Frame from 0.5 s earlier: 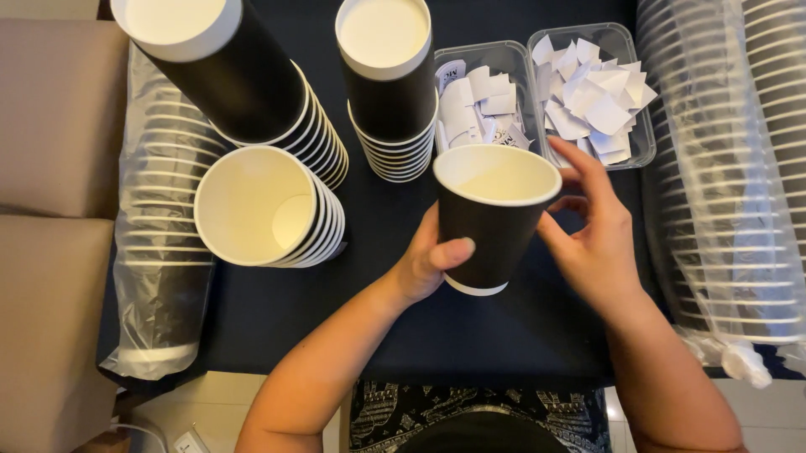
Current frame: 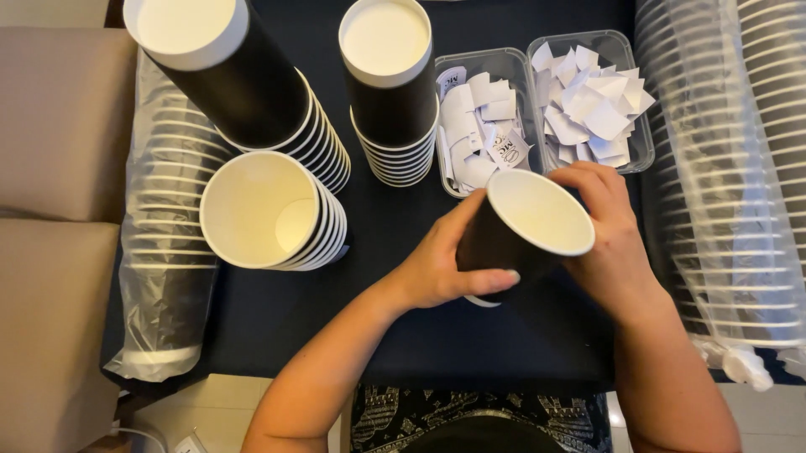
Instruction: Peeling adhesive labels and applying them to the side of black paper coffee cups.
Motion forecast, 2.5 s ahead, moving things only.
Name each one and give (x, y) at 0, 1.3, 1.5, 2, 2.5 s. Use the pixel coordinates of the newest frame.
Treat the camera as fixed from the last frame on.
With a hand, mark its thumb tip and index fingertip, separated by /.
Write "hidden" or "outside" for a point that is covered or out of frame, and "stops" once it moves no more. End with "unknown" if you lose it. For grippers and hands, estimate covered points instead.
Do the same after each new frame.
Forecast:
black paper coffee cup: (514, 239) (488, 197) (491, 198) (493, 200) (518, 230)
white MC logo label: hidden (514, 212) (511, 213) (510, 213) (521, 230)
left hand: (510, 277)/(514, 192) (477, 208)/(460, 156) (487, 218)/(464, 159) (495, 217)/(469, 163) (490, 221)/(492, 174)
right hand: (552, 203)/(550, 188) (533, 224)/(539, 226) (531, 225)/(539, 226) (530, 224)/(539, 223) (538, 212)/(578, 208)

